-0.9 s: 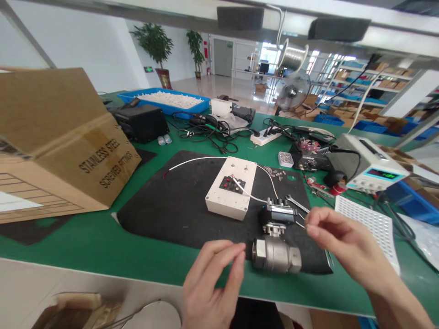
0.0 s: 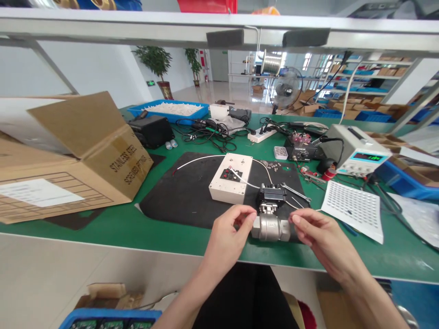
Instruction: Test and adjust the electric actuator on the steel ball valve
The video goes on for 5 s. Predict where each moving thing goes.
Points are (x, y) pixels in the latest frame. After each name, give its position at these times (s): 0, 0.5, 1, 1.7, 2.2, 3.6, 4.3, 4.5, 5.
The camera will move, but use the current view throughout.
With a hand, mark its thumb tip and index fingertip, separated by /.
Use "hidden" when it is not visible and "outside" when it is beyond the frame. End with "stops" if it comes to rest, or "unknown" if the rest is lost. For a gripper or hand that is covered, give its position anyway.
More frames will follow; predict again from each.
left hand: (255, 216)/(256, 216) (265, 211)/(267, 212) (263, 210)/(267, 211) (261, 212)/(265, 211) (253, 211)/(260, 208) (221, 227)/(228, 218) stops
right hand: (293, 218)/(290, 218) (278, 213)/(271, 214) (282, 211)/(280, 207) (281, 214)/(271, 215) (284, 215)/(274, 211) (276, 169)/(276, 168) (280, 171)/(281, 174) (291, 171)/(290, 172) (279, 174)/(281, 170)

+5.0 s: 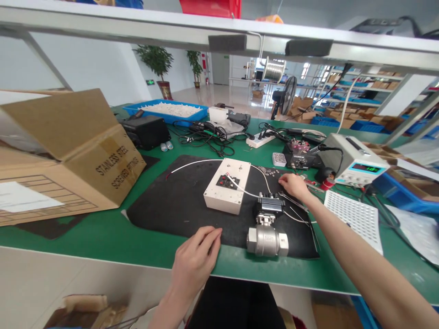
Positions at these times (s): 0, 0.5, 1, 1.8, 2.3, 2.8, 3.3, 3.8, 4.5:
left hand: (216, 239)/(222, 232) (228, 246)/(235, 239) (280, 291)/(285, 293) (263, 223)/(263, 224) (261, 228)/(264, 226) (262, 227)/(264, 226) (262, 226)/(262, 226) (261, 227)/(265, 227) (261, 227)/(266, 225)
right hand: (278, 182)/(280, 178) (285, 197)/(284, 198) (282, 293)/(280, 287) (273, 224)/(275, 225) (272, 222)/(274, 226) stops

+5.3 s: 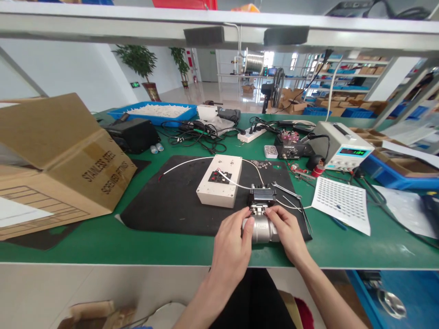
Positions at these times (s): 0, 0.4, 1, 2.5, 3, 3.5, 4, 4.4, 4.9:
silver open-end wrench: (287, 191) (287, 191) (287, 191) (287, 191) (287, 191) (283, 189) (300, 181) (279, 218) (272, 215)
left hand: (249, 223)/(250, 211) (248, 224)/(252, 210) (267, 227)/(269, 210) (267, 226)/(272, 207) (268, 226)/(272, 209) (268, 242)/(272, 215) (259, 246)/(266, 224) (259, 246)/(268, 229) (259, 245)/(267, 230)
right hand: (267, 210)/(266, 217) (268, 209)/(266, 217) (268, 209)/(266, 216) (275, 206)/(270, 218) (274, 208)/(268, 219) (288, 192)/(288, 192) (303, 188)/(303, 185) (287, 220)/(286, 217) (278, 218)/(281, 219)

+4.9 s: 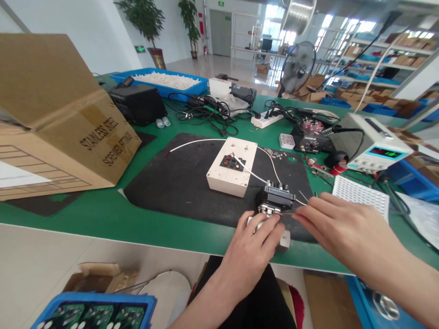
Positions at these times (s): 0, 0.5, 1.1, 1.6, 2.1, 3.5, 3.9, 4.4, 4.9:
steel ball valve with black electric actuator: (274, 213) (274, 214) (274, 214) (276, 214) (275, 213) (276, 221) (275, 221) (272, 227) (274, 230)
silver open-end wrench: (295, 214) (298, 221) (295, 217) (301, 222) (294, 216) (332, 241) (332, 226) (271, 197) (265, 205)
left hand: (274, 243)/(284, 228) (275, 245)/(285, 228) (276, 244)/(284, 228) (275, 245)/(286, 228) (279, 247)/(282, 228) (263, 213)/(264, 218) (262, 213)/(262, 217) (264, 227)/(265, 217) (262, 227)/(265, 215)
right hand: (304, 219)/(306, 220) (304, 230)/(297, 223) (304, 226)/(307, 232) (305, 230)/(301, 224) (315, 224)/(309, 231) (329, 248)/(328, 238) (332, 234)/(340, 212) (273, 199)/(266, 188) (266, 207)/(261, 201)

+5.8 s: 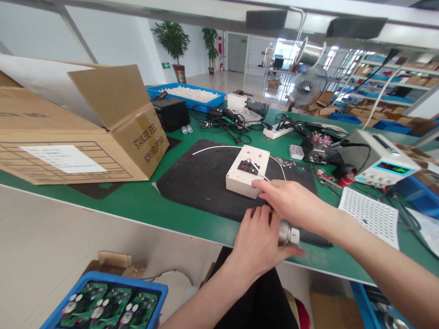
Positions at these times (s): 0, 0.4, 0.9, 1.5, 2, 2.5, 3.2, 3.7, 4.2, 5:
steel ball valve with black electric actuator: (283, 228) (285, 230) (285, 226) (283, 218) (284, 218) (285, 217) (286, 218) (283, 216) (281, 217) (305, 194)
silver open-end wrench: (272, 194) (268, 191) (278, 192) (291, 193) (303, 214) (304, 214) (305, 215) (316, 210) (308, 181) hidden
left hand: (306, 258)/(279, 216) (290, 246)/(281, 213) (290, 246)/(277, 219) (293, 245)/(276, 215) (293, 246)/(275, 217) (293, 246)/(276, 215) (288, 245)/(277, 218) (286, 245)/(277, 214) (273, 244)/(273, 212) (302, 217)/(309, 201)
right hand: (265, 197)/(256, 191) (262, 197)/(262, 201) (279, 190)/(294, 204) (296, 196)/(294, 199) (318, 215)/(313, 212) unknown

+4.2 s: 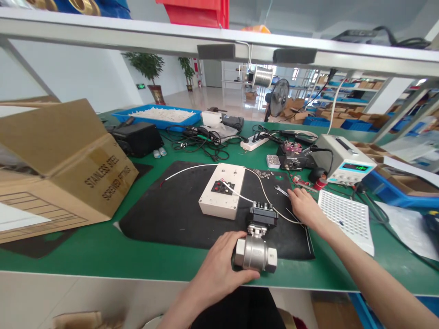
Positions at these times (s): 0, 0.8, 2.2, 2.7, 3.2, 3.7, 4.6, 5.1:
steel ball valve with black electric actuator: (258, 239) (276, 212) (269, 202) (269, 203) stops
silver open-end wrench: (285, 192) hidden hidden hidden hidden (293, 195) stops
left hand: (252, 274)/(249, 236) (277, 237)/(279, 220) (224, 167)/(223, 170) (223, 168)/(223, 171) (226, 166)/(225, 168) (268, 187)/(266, 184) (269, 191)/(265, 190) (266, 189)/(265, 190)
right hand: (294, 198)/(288, 190) (282, 195)/(274, 189) (273, 188)/(273, 180) (273, 187)/(273, 180) (273, 189)/(273, 181) (266, 199)/(273, 183) (264, 204)/(274, 185) (265, 203)/(273, 184)

